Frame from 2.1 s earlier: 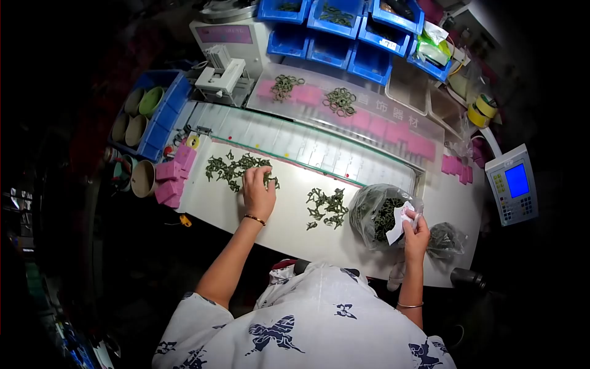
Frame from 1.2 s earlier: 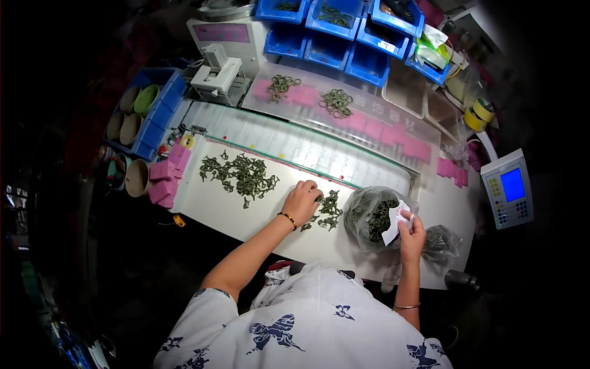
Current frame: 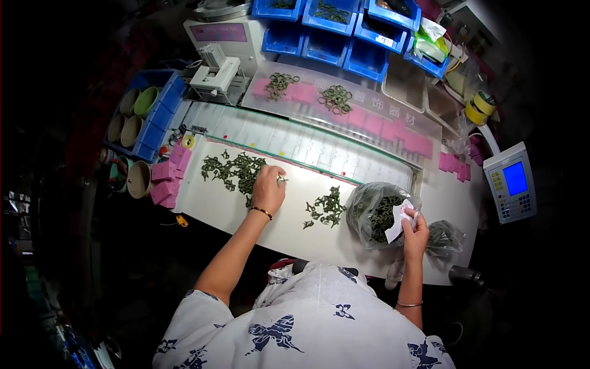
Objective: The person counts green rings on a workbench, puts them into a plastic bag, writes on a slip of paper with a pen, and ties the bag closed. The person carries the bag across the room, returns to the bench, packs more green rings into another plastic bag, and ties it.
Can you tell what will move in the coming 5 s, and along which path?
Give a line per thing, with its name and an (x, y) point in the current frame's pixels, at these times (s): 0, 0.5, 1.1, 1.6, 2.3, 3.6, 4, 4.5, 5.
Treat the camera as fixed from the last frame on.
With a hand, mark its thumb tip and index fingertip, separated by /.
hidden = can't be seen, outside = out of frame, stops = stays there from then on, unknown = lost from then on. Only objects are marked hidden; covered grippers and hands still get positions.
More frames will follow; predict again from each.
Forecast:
left hand: (281, 181)/(281, 175) (306, 193)/(309, 194) (301, 201)/(302, 198) (319, 226)/(322, 221) (315, 222)/(323, 216) (322, 214)/(325, 209) (329, 219)/(331, 213) (319, 216)/(319, 212) (315, 223)/(316, 221)

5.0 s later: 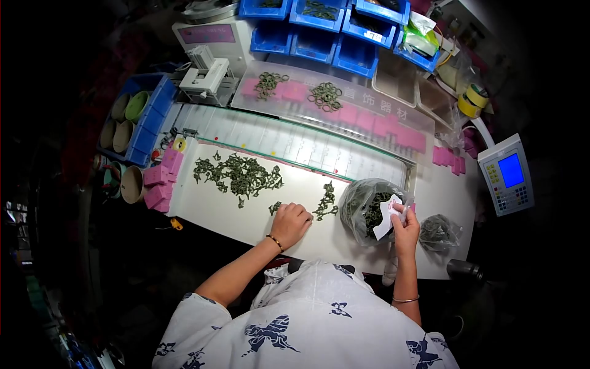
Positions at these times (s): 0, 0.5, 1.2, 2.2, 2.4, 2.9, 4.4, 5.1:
clear plastic bag of green rings: (369, 212) (368, 212) (369, 212) (370, 212) (370, 212) (370, 212) (380, 210) (381, 212)
white paper slip: (387, 216) (388, 216) (386, 217) (387, 218) (386, 217) (385, 217) (405, 220) (404, 219)
small pile of green rings: (325, 202) (326, 201) (325, 201) (318, 202) (312, 203) (301, 205) stops
left hand: (309, 222)/(309, 220) (317, 225)/(320, 220) (328, 229)/(334, 214) (325, 208)/(327, 205) (321, 206)/(321, 204) (321, 213)/(320, 207) (374, 221)/(379, 219) (351, 205)/(359, 195)
right hand: (394, 215)/(396, 205) (393, 215)/(394, 205) (391, 216)/(393, 206) (392, 218)/(394, 209) (391, 216)/(393, 207) (392, 217)/(393, 207) (408, 220)/(411, 210) (406, 216)/(408, 208)

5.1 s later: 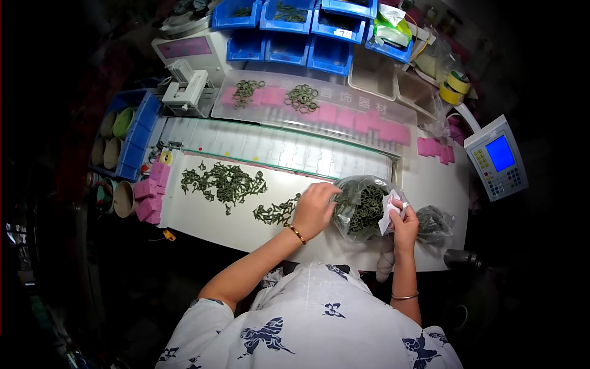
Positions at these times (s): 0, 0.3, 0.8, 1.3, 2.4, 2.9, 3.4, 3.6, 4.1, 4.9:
small pile of green rings: (276, 212) (276, 212) (276, 212) (276, 212) (276, 212) (276, 212) (276, 212) (276, 212) (278, 213) (235, 182)
left hand: (333, 203)/(339, 193) (348, 208)/(353, 203) (347, 203)/(350, 198) (368, 205)/(367, 201) (338, 190)/(338, 185) (314, 189)/(313, 179) (367, 216)/(365, 214) (370, 201)/(368, 205) (312, 211)/(312, 203) (251, 186)/(254, 178)
right hand: (391, 210)/(393, 201) (395, 212)/(397, 203) (401, 214)/(403, 205) (404, 215)/(405, 207) (396, 215)/(398, 205) (394, 213)/(394, 204) (401, 218)/(403, 208) (400, 218)/(401, 208) (395, 214)/(395, 204) (391, 214)/(392, 204)

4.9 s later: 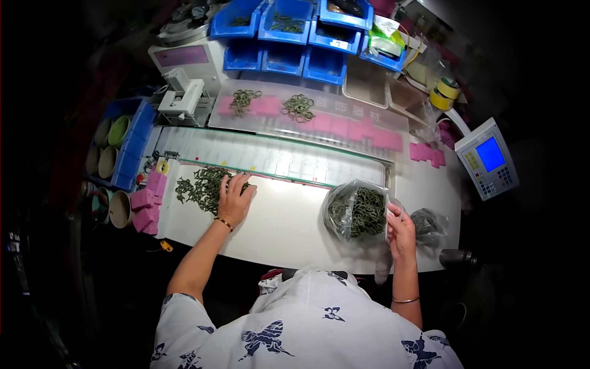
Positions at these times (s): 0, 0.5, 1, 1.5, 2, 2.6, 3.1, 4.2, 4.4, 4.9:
white paper slip: (387, 215) (400, 217) (399, 219) (396, 217) (389, 216) (384, 215) stops
handful of green rings: hidden hidden hidden (359, 209) (301, 207) (294, 210) (294, 210) (298, 208) (305, 205) (307, 203)
left hand: (250, 195)/(252, 187) (366, 231)/(374, 223) (360, 234)/(363, 231) (362, 215)/(363, 206) (298, 210)/(300, 199) (264, 204)/(264, 197) (277, 211)/(277, 206) (286, 213)/(289, 211) (266, 198)/(268, 194) (304, 213)/(304, 209)
right hand: (388, 217)/(388, 208) (402, 218)/(401, 208) (401, 218)/(398, 208) (397, 216)/(396, 207) (390, 215)/(388, 206) (387, 214)/(385, 205) stops

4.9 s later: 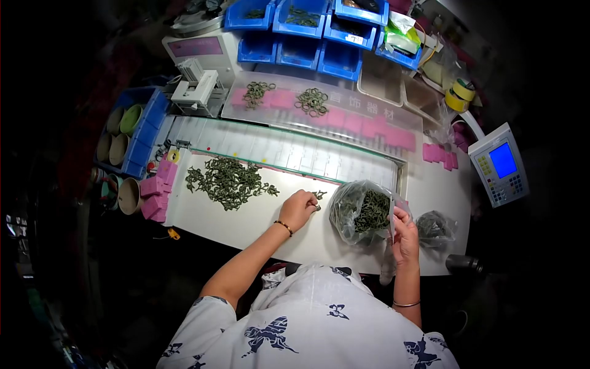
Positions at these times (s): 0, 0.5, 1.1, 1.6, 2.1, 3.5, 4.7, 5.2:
few green rings: hidden hidden hidden hidden hidden hidden (379, 218) (313, 207)
left hand: (313, 208)/(313, 204) (312, 216)/(316, 210) (312, 222)/(310, 218) (294, 223)/(299, 219) (316, 201)/(314, 191) (323, 198)/(327, 188) (376, 219)/(378, 216) (316, 213)/(316, 207)

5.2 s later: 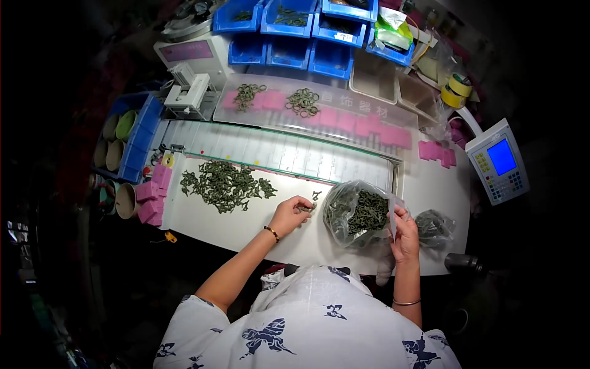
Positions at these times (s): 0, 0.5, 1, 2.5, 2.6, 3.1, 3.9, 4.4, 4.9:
white paper slip: (393, 217) (390, 215) (389, 215) (401, 221) (401, 221) (399, 219) (400, 220) (397, 220) (399, 228)
left hand: (309, 215)/(309, 208) (299, 211)/(300, 201) (306, 219)/(308, 215) (367, 220)/(369, 216) (365, 218)/(368, 214) (363, 220)/(368, 215) (368, 209)/(369, 205) (315, 194)/(317, 187) (366, 229)/(370, 221)
right hand: (394, 215)/(393, 206) (392, 215)/(391, 206) (392, 215)/(390, 207) (404, 220)/(403, 210) (402, 219)/(401, 209) (400, 219)/(400, 209) (402, 220)/(401, 211) (398, 221)/(398, 211) (403, 228)/(403, 219)

